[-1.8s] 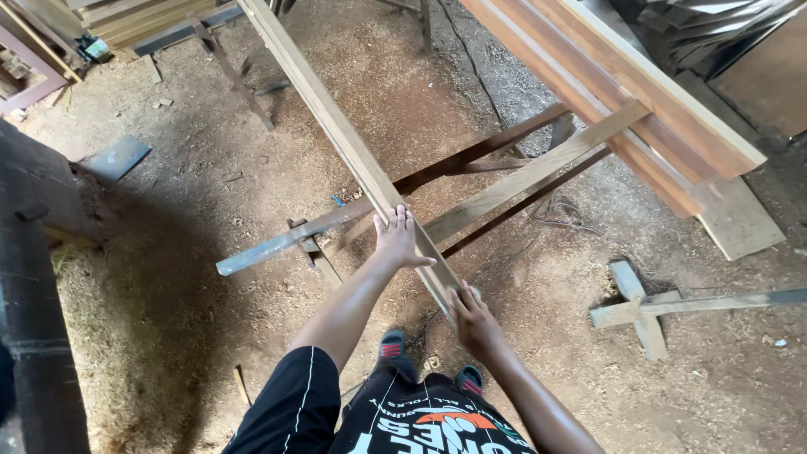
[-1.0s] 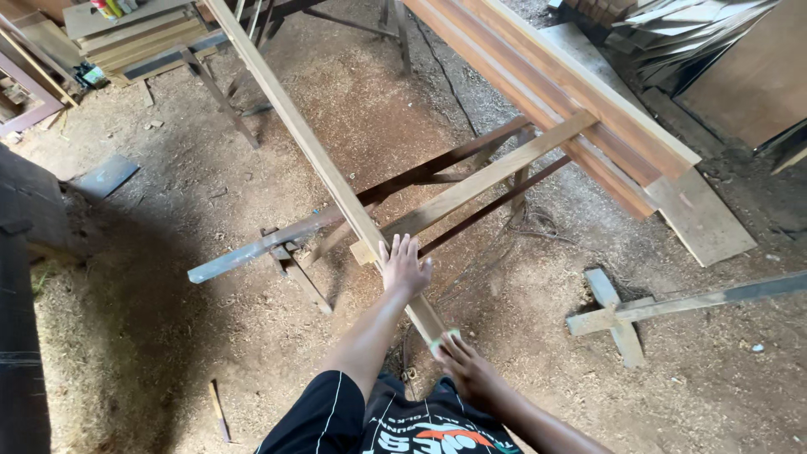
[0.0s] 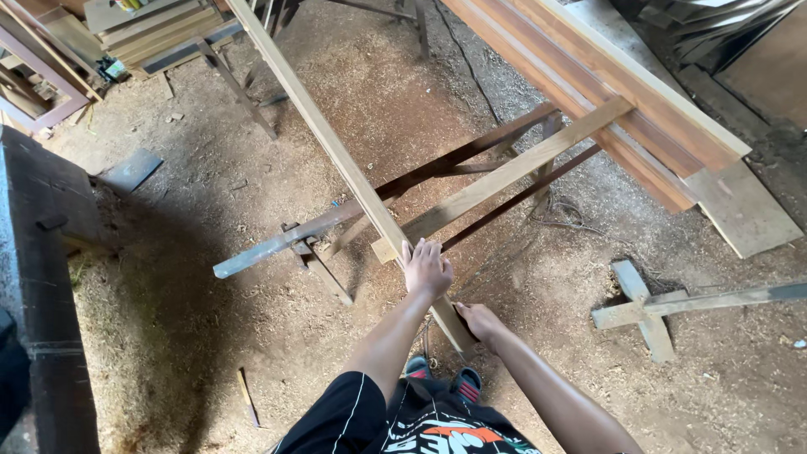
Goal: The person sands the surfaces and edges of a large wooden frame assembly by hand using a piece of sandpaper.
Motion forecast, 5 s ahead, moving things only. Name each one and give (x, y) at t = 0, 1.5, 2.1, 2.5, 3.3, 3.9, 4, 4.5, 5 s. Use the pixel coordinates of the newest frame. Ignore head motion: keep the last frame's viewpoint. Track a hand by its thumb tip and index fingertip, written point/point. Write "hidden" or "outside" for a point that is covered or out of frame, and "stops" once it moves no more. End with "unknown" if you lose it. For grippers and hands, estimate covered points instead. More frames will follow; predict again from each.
folded pale green sandpaper: (459, 311) (629, 260) (697, 105) (664, 112) (618, 82) (611, 76) (630, 84) (612, 80) (630, 104)
left hand: (447, 261)/(438, 244) (425, 255)/(418, 250) (501, 183)/(483, 161) (528, 140)/(507, 117) (539, 137)/(515, 116) (524, 129)/(496, 122) stops
right hand: (459, 306)/(459, 329) (642, 233)/(623, 256) (678, 118)/(676, 105) (652, 126)/(653, 114) (614, 100)/(612, 89) (611, 94)/(605, 82) (633, 104)/(623, 91) (619, 93)/(609, 85) (637, 101)/(618, 119)

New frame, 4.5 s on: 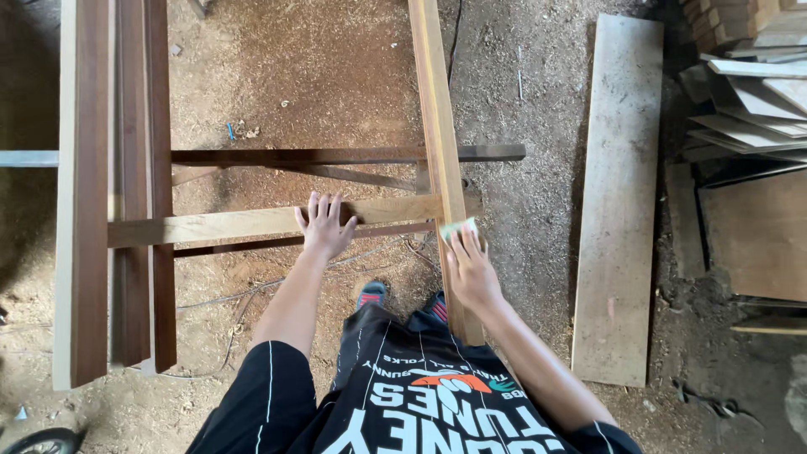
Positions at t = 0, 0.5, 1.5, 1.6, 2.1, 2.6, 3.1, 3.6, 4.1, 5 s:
folded pale green sandpaper: (459, 231) (473, 261) (487, 313) (489, 318) (489, 305) (470, 272) (452, 239) (453, 213) (451, 183) (443, 191)
left hand: (355, 220)/(337, 192) (352, 218)/(332, 194) (485, 245)/(487, 218) (486, 247)/(488, 218) (487, 244)/(488, 217) (472, 247)/(462, 217) (466, 245)/(451, 215) (463, 242)/(445, 217) (462, 247)/(445, 222) (457, 254)/(433, 233)
right hand: (451, 254)/(455, 232) (475, 267)/(455, 267) (493, 303)/(479, 315) (494, 305)/(478, 316) (494, 293)/(479, 304) (462, 283)/(448, 275) (451, 258)/(440, 246) (455, 229)/(446, 208) (450, 191)/(445, 173) (446, 200)/(432, 195)

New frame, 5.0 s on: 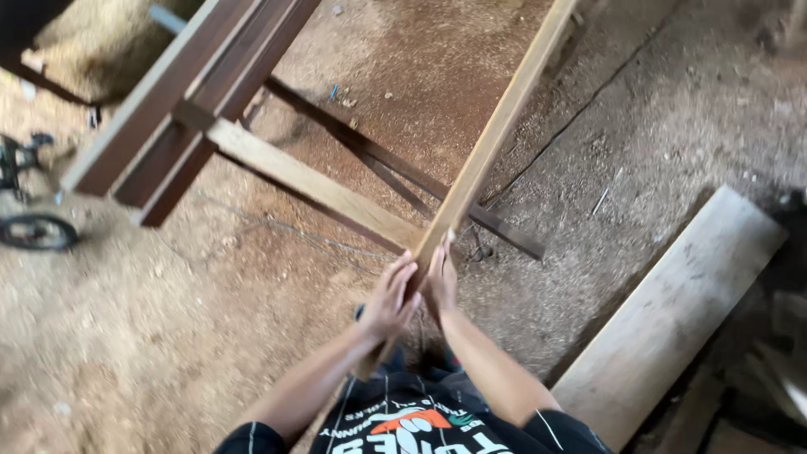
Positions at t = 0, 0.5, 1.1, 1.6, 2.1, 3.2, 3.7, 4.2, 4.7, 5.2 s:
folded pale green sandpaper: (449, 240) (443, 241) (429, 245) (400, 306) (385, 312) (386, 291) (390, 292) (397, 295) (389, 305) (374, 312)
left hand: (417, 293)/(412, 263) (377, 308)/(359, 297) (365, 332)/(353, 321) (353, 343)/(347, 331) (358, 336)/(345, 328) (352, 327)/(337, 327) (354, 328)/(339, 326) (350, 335)/(338, 330) (350, 346)/(338, 341) (350, 348)/(335, 345)
right hand: (444, 248)/(440, 237) (436, 260)/(428, 239) (429, 265)/(421, 250) (396, 323)/(400, 315) (381, 314)/(393, 310) (379, 295)/(387, 292) (386, 293)/(395, 287) (419, 327)/(422, 322) (429, 332)/(422, 324) (408, 340)/(398, 330)

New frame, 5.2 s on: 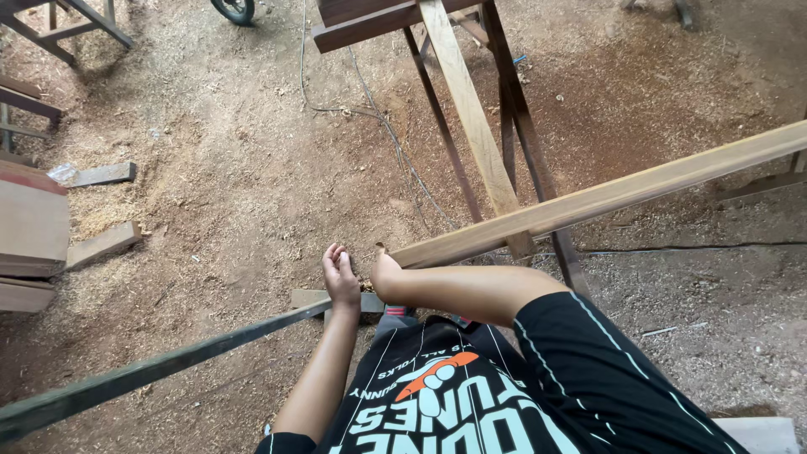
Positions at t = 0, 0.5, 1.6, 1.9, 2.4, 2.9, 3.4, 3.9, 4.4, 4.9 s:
folded pale green sandpaper: (381, 248) (430, 249) (419, 226) (448, 215) (472, 208) (449, 221) (474, 221) (525, 218) (574, 200) (603, 212)
left hand: (342, 254)/(335, 243) (362, 246)/(357, 236) (394, 234)/(395, 228) (397, 234)/(398, 225) (413, 246)/(416, 218) (422, 255)/(424, 218) (433, 257)/(426, 232) (429, 271)/(426, 244) (426, 269)/(420, 242) (431, 267)/(431, 242)
right hand: (386, 290)/(386, 277) (438, 270)/(425, 257) (411, 250)/(412, 234) (430, 238)/(439, 219) (453, 227)/(461, 210) (437, 243)/(442, 224) (465, 243)/(464, 226) (513, 237)/(509, 231) (558, 213)/(554, 199) (583, 219)/(597, 200)

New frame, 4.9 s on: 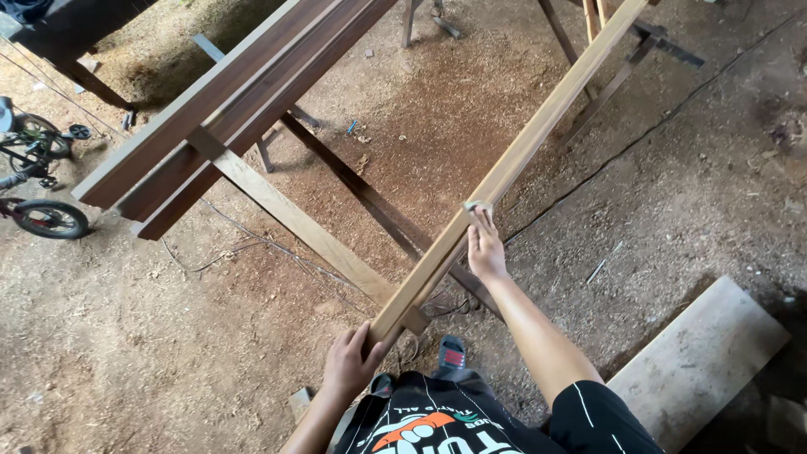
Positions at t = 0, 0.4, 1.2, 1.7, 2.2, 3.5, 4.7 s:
folded pale green sandpaper: (478, 209) (449, 257) (425, 279) (444, 255) (451, 246) (447, 250) (439, 241)
left hand: (379, 345)/(366, 322) (378, 339)/(372, 314) (374, 328)/(369, 304) (374, 327)/(369, 304) (375, 328)/(370, 305) (374, 329)/(369, 306) (338, 354)/(336, 335)
right hand: (468, 224)/(467, 203) (441, 272)/(451, 248) (419, 295)/(404, 301) (443, 260)/(434, 257) (451, 251)/(437, 254) (443, 257)/(429, 261) (425, 260)/(419, 242)

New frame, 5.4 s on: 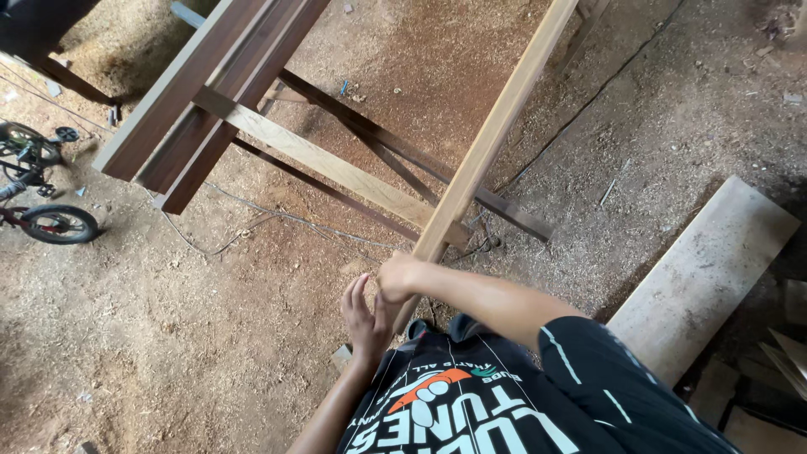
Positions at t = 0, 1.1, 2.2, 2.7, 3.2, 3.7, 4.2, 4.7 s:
folded pale green sandpaper: (398, 257) hidden (478, 117) (473, 126) (448, 179) (436, 200) (437, 223) (467, 165)
left hand: (377, 298)/(363, 278) (385, 281)/(384, 289) (374, 289)/(374, 301) (374, 290)/(376, 301) (375, 287)/(374, 291) (378, 288)/(378, 294) (379, 289)/(379, 292) (391, 279)/(390, 281)
right hand: (391, 295)/(398, 295) (437, 220)/(447, 222) (480, 136)/(467, 131) (476, 147)/(462, 140) (441, 204)/(441, 189) (448, 212)/(433, 205) (460, 235)/(423, 231) (467, 173)/(468, 187)

